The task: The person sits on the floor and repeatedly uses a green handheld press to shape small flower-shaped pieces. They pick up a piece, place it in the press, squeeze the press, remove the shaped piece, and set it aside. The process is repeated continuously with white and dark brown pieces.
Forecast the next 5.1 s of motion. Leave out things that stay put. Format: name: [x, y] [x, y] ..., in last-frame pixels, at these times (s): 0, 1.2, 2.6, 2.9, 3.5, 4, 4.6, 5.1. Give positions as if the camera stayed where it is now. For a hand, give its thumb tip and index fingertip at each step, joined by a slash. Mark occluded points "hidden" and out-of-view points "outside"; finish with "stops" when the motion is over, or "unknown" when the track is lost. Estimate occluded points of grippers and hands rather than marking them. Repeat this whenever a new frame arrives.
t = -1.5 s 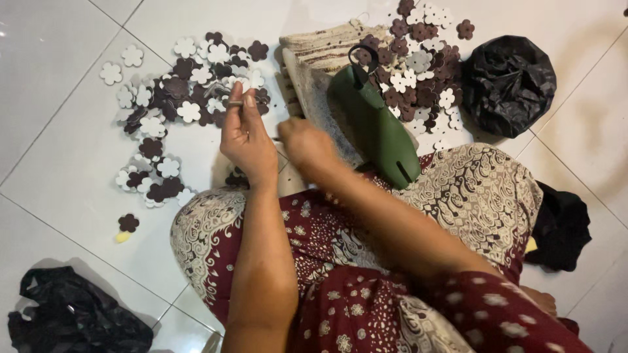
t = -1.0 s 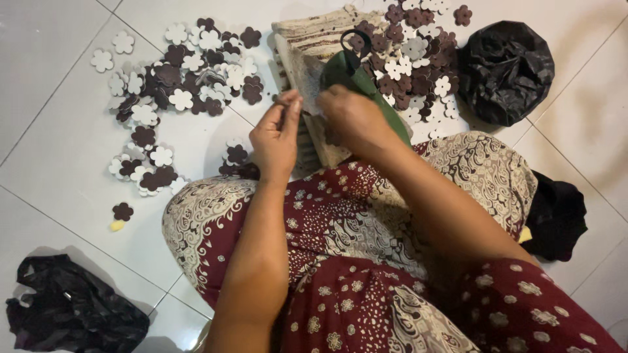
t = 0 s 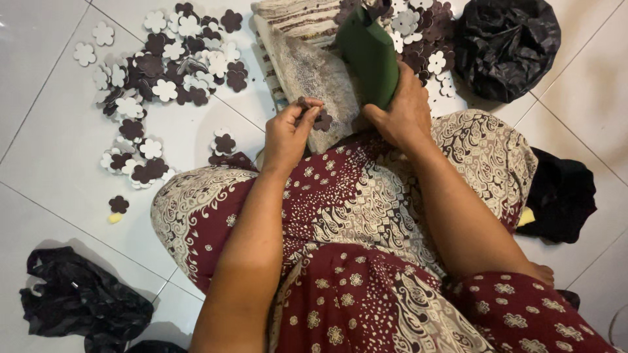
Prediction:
green plastic shoe last (press tool): [369, 59] [343, 124] [461, 117] [348, 120] [345, 113] [444, 125] [346, 79] [349, 89]
thin metal punch rod: [307, 106] hidden [336, 109] [335, 111] [334, 113] [333, 115] [315, 110] [313, 120]
left hand: [317, 110]/[319, 105] [327, 118]/[331, 111] [336, 118]/[338, 111] [331, 120]/[331, 113] [323, 125]/[330, 118] [334, 120]/[337, 113] [322, 115]/[323, 108] [325, 123]/[322, 114]
right hand: [368, 110]/[400, 61] [365, 183]/[386, 120] [374, 176]/[372, 148] [368, 183]/[392, 102] [362, 172]/[383, 96] [368, 185]/[377, 138] [353, 131]/[380, 66] [338, 126]/[344, 106]

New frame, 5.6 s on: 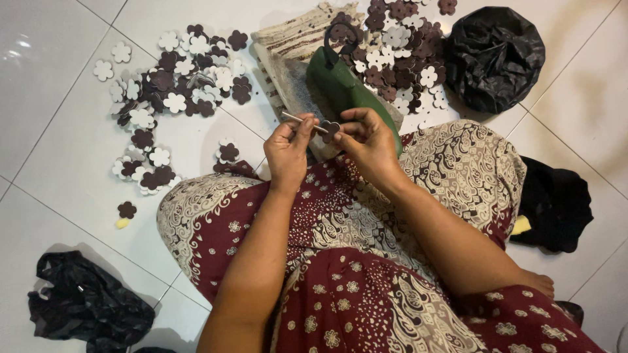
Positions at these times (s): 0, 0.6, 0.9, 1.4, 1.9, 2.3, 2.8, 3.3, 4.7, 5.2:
green plastic shoe last (press tool): [348, 93] [348, 93] [348, 93] [348, 93] [348, 93] [348, 93] [348, 93] [346, 98] [339, 91] [391, 93]
thin metal punch rod: [302, 121] [272, 110] [269, 111] [265, 112] [260, 114] [261, 104] [283, 106] [307, 116] [325, 123] [334, 118]
dark brown flower piece: [332, 131] [346, 122] hidden hidden hidden hidden hidden hidden hidden hidden
dark brown flower piece: [229, 152] [229, 152] [229, 152] [260, 143] [289, 134] [311, 128] [322, 128] [325, 131] hidden hidden
left hand: [308, 122]/[311, 117] [284, 113]/[286, 101] [298, 110]/[298, 98] [275, 116]/[271, 106] [271, 109]/[267, 97] [266, 107]/[262, 92] [295, 111]/[294, 101] [317, 120]/[321, 113] [327, 130]/[329, 119] [331, 125]/[335, 121]
right hand: [338, 135]/[345, 117] [359, 129]/[363, 112] [385, 90]/[398, 65] [241, 146]/[235, 139] [243, 145]/[241, 141] [307, 138]/[303, 129] [331, 124]/[326, 115] [364, 141]/[385, 96] [343, 149]/[375, 84] [379, 173]/[392, 138]

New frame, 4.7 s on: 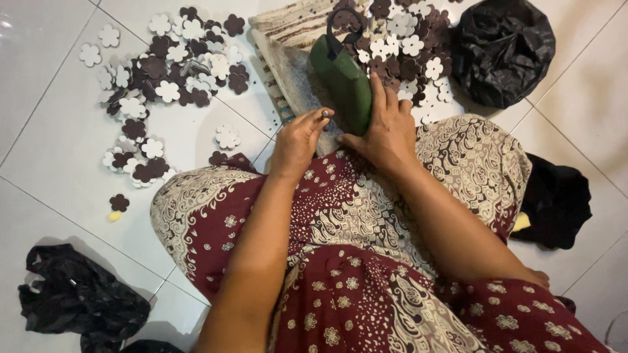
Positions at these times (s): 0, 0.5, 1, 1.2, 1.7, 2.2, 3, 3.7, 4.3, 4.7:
green plastic shoe last (press tool): [342, 83] [414, 84] [338, 119] [333, 119] [456, 128] [394, 98] [557, 140] [346, 122] [342, 85] [343, 96]
thin metal punch rod: [325, 115] [334, 110] [334, 110] [335, 110] [335, 110] [334, 111] [333, 116] [322, 114] [312, 112] [311, 117]
right hand: [343, 142]/[378, 75] [381, 169]/[397, 134] [355, 169]/[375, 107] [349, 169]/[371, 106] [381, 187]/[398, 135] [383, 178]/[406, 116] [380, 191]/[408, 128] [364, 175]/[376, 140] [345, 130]/[369, 81] [335, 129]/[339, 114]

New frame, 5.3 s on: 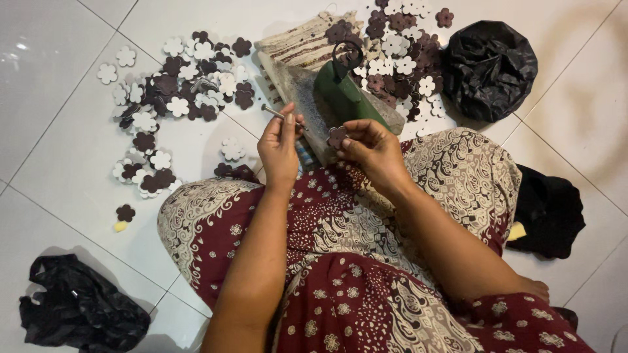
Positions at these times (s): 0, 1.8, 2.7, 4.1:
thin metal punch rod: [280, 115] hidden [274, 107] [294, 125]
left hand: [290, 118]/[293, 105] [276, 113]/[272, 101] [279, 106]/[277, 96] [301, 132]/[303, 126]
right hand: [345, 141]/[345, 127] [262, 124]/[243, 121] [312, 153]/[308, 144] [340, 146]/[372, 92]

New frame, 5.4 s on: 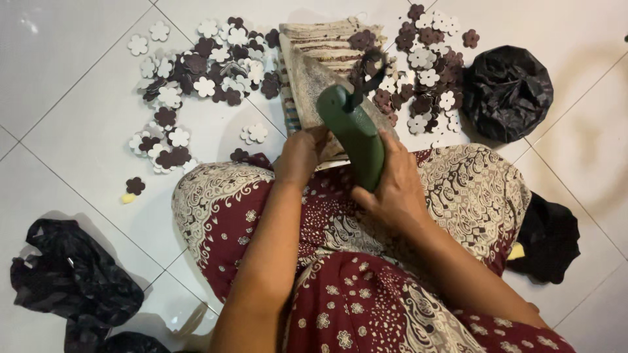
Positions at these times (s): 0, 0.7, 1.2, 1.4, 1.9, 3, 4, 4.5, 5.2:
green plastic shoe last (press tool): [353, 135] [402, 135] [435, 101] [383, 132] [529, 120] [354, 96] stops
thin metal punch rod: hidden [336, 131] [337, 129] [336, 131] [336, 132] [321, 126] [292, 116] [226, 95] [233, 94]
left hand: [328, 142]/[330, 129] [338, 135]/[341, 125] [333, 139]/[337, 132] [332, 134]/[339, 130] [335, 136]/[339, 134] [333, 132]/[333, 124] [311, 116]/[305, 116] [239, 90]/[234, 79] [244, 88]/[242, 81]
right hand: [357, 194]/[387, 132] [368, 187]/[376, 143] [395, 201]/[427, 155] [370, 195]/[383, 156] [386, 206]/[436, 143] [339, 147]/[354, 133] [349, 147]/[359, 135] [388, 105]/[397, 86] [262, 145]/[261, 139]

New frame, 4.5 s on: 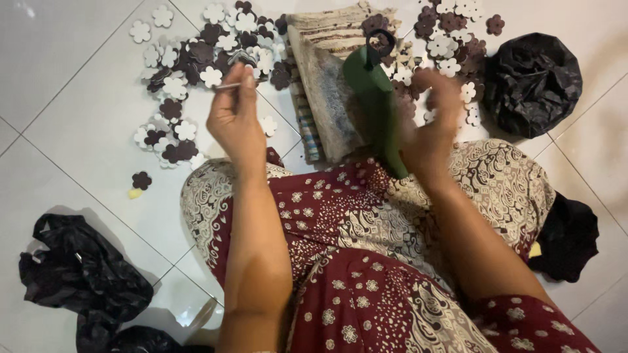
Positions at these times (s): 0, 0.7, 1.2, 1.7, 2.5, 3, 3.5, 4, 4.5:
green plastic shoe last (press tool): [375, 108] [375, 108] [375, 108] [375, 108] [389, 100] [380, 92] [460, 80] [371, 134] [566, 99]
thin metal punch rod: [234, 85] [241, 84] [262, 81] [298, 96] [319, 110] [337, 119] [343, 119] stops
dark brown flower piece: hidden hidden [338, 108] [335, 127] [334, 129] hidden hidden hidden hidden
left hand: [248, 80]/[241, 68] [252, 78]/[250, 70] [271, 79]/[266, 68] [311, 103]/[309, 93] [329, 117]/[331, 115] [342, 127]/[344, 119] [346, 124]/[349, 123] [338, 132]/[345, 121] [345, 131]/[348, 126]
right hand: [405, 97]/[416, 77] [270, 137]/[268, 130] [338, 106]/[330, 108] [339, 119]/[330, 114] [381, 115]/[394, 95] [359, 152]/[395, 97] [403, 170]/[447, 114] [365, 186]/[392, 124] [421, 190]/[438, 161]

